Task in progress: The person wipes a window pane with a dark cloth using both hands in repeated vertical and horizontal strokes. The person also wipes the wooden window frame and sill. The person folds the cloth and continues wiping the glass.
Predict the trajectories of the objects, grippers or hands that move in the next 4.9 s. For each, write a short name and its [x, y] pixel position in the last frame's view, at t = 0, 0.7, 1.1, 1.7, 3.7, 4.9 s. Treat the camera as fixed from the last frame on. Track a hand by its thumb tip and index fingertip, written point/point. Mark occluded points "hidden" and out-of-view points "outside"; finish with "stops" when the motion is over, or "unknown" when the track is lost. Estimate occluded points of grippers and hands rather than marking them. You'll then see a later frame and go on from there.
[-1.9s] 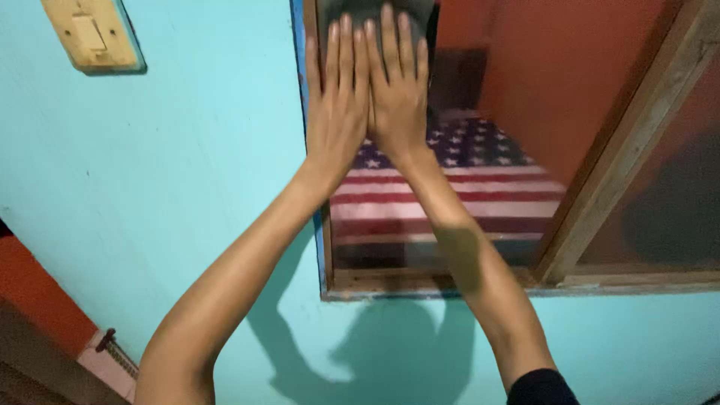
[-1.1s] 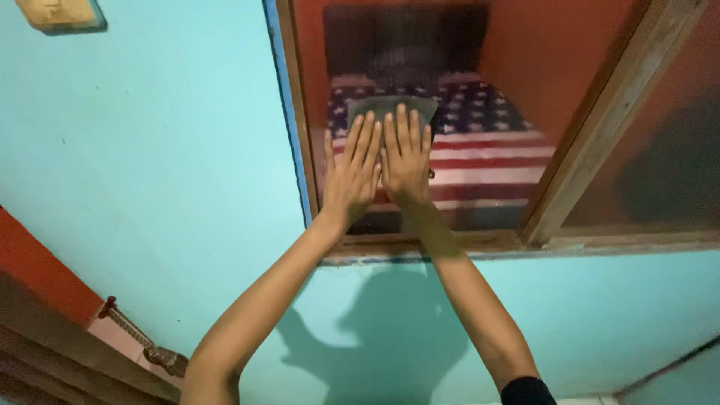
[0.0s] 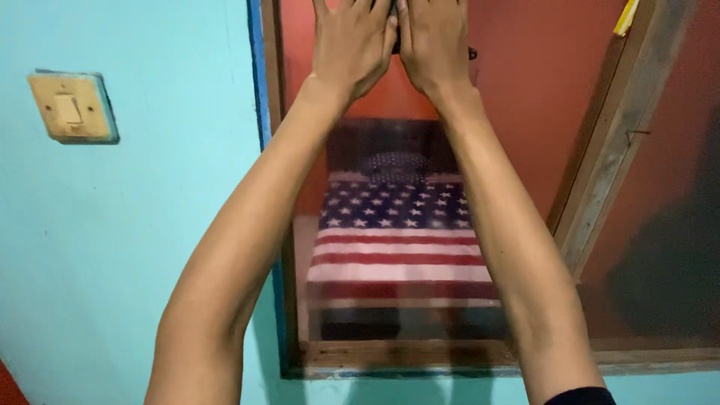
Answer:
dark grey cleaning cloth: [401, 118] [421, 160] [422, 256] [439, 187] [572, 86] [507, 283]

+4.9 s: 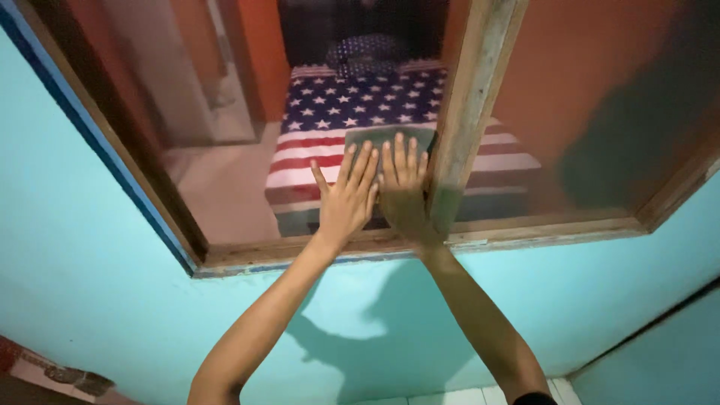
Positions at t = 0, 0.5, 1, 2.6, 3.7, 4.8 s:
dark grey cleaning cloth: [388, 163] [379, 99] [364, 1] outside [389, 165] [386, 208]

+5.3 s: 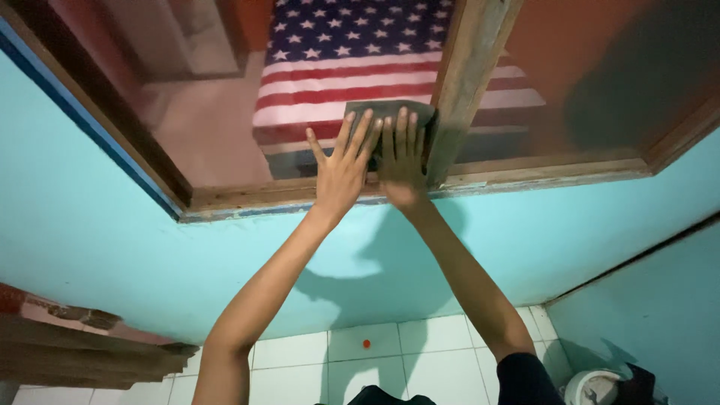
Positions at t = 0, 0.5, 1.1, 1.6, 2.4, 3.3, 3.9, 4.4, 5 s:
dark grey cleaning cloth: [388, 133] [367, 151] [319, 150] [377, 144] [315, 156] [275, 161] [245, 163] [365, 154] [394, 157]
left hand: [363, 155]/[382, 126] [347, 176]/[356, 148] [322, 174]/[316, 146] [354, 172]/[363, 145] [311, 180]/[312, 151] [249, 184]/[264, 159] [223, 184]/[231, 158] [335, 178]/[351, 155] [367, 174]/[386, 155]
right hand: [377, 149]/[384, 121] [357, 176]/[358, 145] [326, 173]/[318, 146] [361, 165]/[365, 142] [328, 179]/[316, 153] [269, 184]/[270, 156] [246, 185]/[237, 155] [345, 177]/[356, 147] [376, 175]/[390, 148]

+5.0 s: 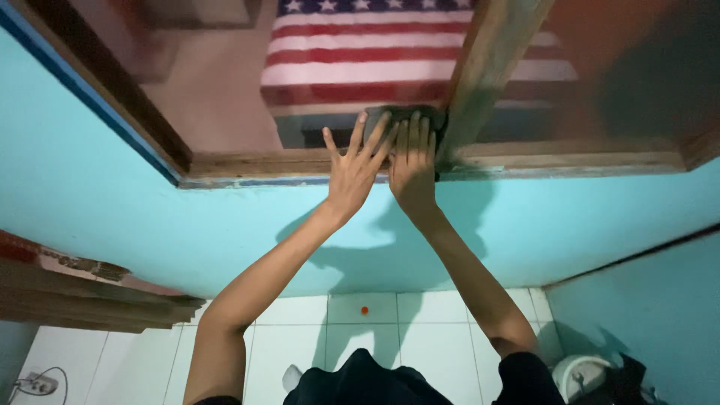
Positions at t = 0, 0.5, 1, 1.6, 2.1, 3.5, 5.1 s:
dark grey cleaning cloth: [404, 133] [331, 97] [253, 93] [217, 31] [243, 127] outside outside
left hand: [373, 150]/[394, 130] [310, 125]/[315, 80] [187, 112]/[160, 68] [86, 114]/[69, 75] [99, 125]/[102, 93] outside outside
right hand: [383, 151]/[401, 123] [316, 119]/[317, 74] [240, 126]/[207, 84] [173, 65]/[145, 10] [230, 153]/[212, 135] outside outside

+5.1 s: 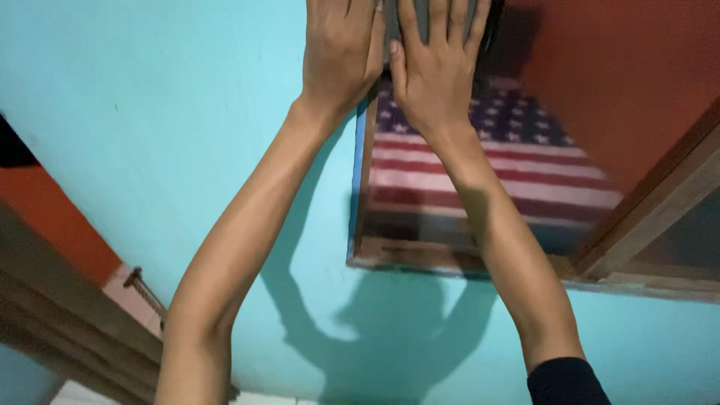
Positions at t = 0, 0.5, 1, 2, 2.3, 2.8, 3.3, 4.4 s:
dark grey cleaning cloth: [440, 23] [411, 154] [402, 226] [407, 226] [405, 226] [408, 227] [426, 225] [510, 239]
left hand: [373, 0]/outside [361, 137]/[370, 112] [359, 215]/[367, 210] [328, 250]/[339, 241] [335, 252]/[346, 242] [339, 257]/[351, 248] [367, 259]/[366, 257] [418, 248]/[422, 244]
right hand: [391, 39]/outside [381, 174]/[378, 142] [391, 259]/[381, 241] [386, 254]/[375, 240] [383, 251]/[370, 240] [386, 253]/[376, 240] [401, 252]/[392, 237] [493, 258]/[477, 255]

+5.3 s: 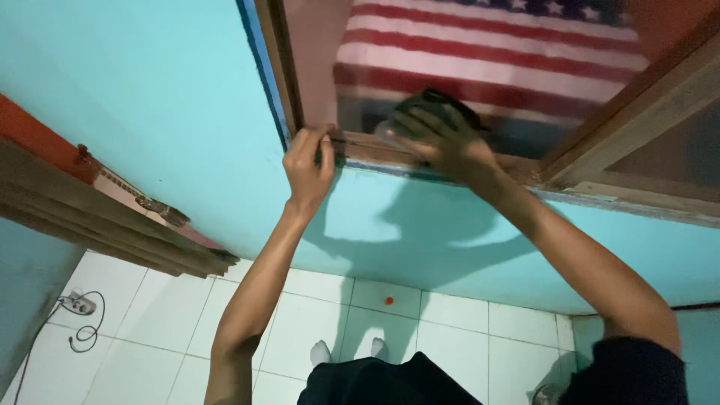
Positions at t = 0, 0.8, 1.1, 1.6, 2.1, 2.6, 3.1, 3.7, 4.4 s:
dark grey cleaning cloth: [433, 124] [411, 94] [414, 125] [429, 12] [386, 119] [541, 127] [431, 132] [515, 132] [456, 134]
left hand: [324, 131]/[333, 128] [319, 137]/[330, 133] [296, 143]/[309, 137] [299, 140]/[309, 133] [317, 146]/[329, 141] [419, 160]/[426, 163] [430, 141]/[441, 141] [422, 139]/[438, 136] [450, 151]/[459, 136]
right hand: [407, 150]/[390, 134] [384, 122]/[367, 95] [390, 154]/[372, 135] [383, 48]/outside [349, 118]/[374, 94] [493, 118]/[541, 100] [416, 129]/[422, 124] [470, 117]/[523, 95] [438, 150]/[459, 123]

